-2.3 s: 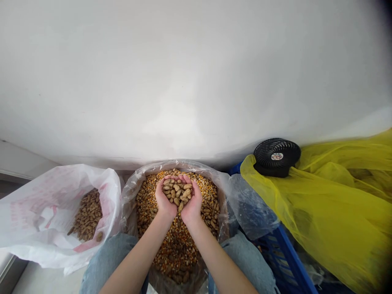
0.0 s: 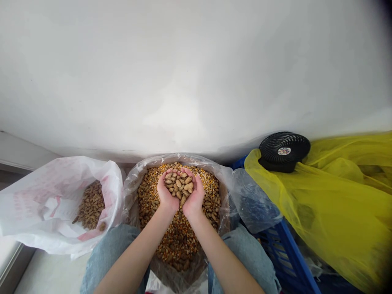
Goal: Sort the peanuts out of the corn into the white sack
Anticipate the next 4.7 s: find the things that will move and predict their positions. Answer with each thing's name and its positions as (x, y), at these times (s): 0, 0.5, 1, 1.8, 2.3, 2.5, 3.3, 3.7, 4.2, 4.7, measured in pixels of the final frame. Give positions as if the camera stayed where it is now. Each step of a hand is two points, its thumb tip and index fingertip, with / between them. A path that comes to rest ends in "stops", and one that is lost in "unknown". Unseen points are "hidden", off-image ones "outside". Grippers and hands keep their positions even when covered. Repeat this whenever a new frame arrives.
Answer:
left hand: (167, 173)/(170, 172) (167, 174)/(170, 172) (166, 173)/(169, 171) (164, 170)/(168, 164) (163, 169)/(166, 159) (164, 168)/(166, 159) (165, 169)/(169, 162) (165, 170)/(170, 163) (165, 170)/(170, 163) (168, 176)/(173, 174)
right hand: (197, 176)/(188, 171) (197, 176)/(187, 171) (199, 176)/(190, 170) (200, 175)/(194, 163) (202, 174)/(196, 162) (202, 174)/(197, 161) (204, 174)/(200, 162) (205, 174)/(200, 163) (204, 174)/(200, 163) (195, 176)/(190, 171)

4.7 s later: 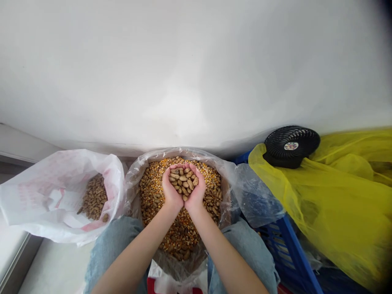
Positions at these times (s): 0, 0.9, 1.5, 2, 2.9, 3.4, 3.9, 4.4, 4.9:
large handful of peanuts: (183, 180) (109, 186) hidden hidden hidden hidden hidden hidden hidden
left hand: (170, 170)/(175, 168) (96, 189)/(99, 181) (51, 203)/(62, 192) (154, 196)/(149, 189) (173, 248)/(181, 239) (173, 257)/(182, 249) (171, 250)/(176, 241) (170, 246)/(173, 236) (171, 247)/(173, 239)
right hand: (197, 171)/(192, 166) (108, 172)/(104, 172) (117, 177)/(113, 177) (199, 225)/(198, 217) (177, 252)/(171, 247) unknown

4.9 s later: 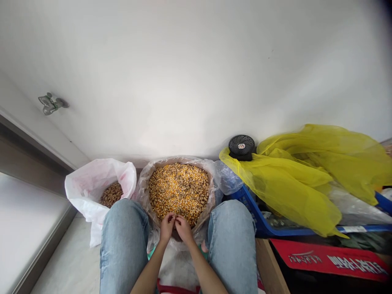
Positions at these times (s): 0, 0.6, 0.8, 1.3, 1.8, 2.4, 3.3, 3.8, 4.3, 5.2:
left hand: (174, 218)/(175, 215) (171, 214)/(170, 211) (171, 215)/(171, 211) (182, 220)/(184, 215) (173, 205)/(172, 195) (176, 199)/(177, 196) (173, 202)/(175, 201) unknown
right hand: (176, 220)/(172, 220) (188, 211)/(186, 220) (187, 212)/(185, 215) (185, 213)/(181, 214) stops

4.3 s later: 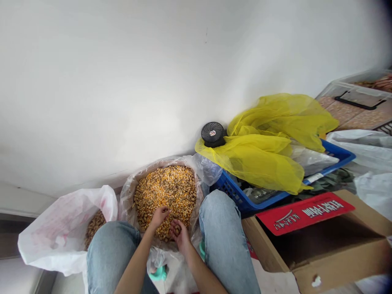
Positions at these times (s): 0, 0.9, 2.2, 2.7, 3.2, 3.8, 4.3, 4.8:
left hand: (171, 211)/(170, 214) (160, 219)/(157, 209) (167, 214)/(168, 212) (159, 214)/(159, 212) (158, 214)/(159, 213) (162, 234)/(164, 232) (172, 222)/(173, 221) (167, 223)/(167, 225)

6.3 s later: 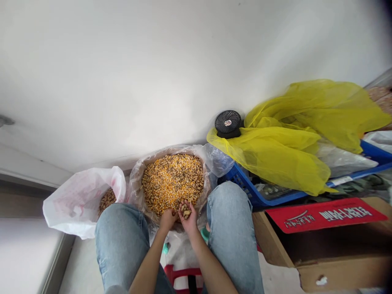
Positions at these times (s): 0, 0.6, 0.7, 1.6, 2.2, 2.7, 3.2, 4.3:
left hand: (176, 213)/(176, 215) (188, 217)/(190, 213) (188, 217)/(190, 213) (177, 190)/(179, 188) (168, 190)/(168, 186) (179, 201)/(182, 200) (183, 210)/(188, 205) (188, 215)/(189, 213)

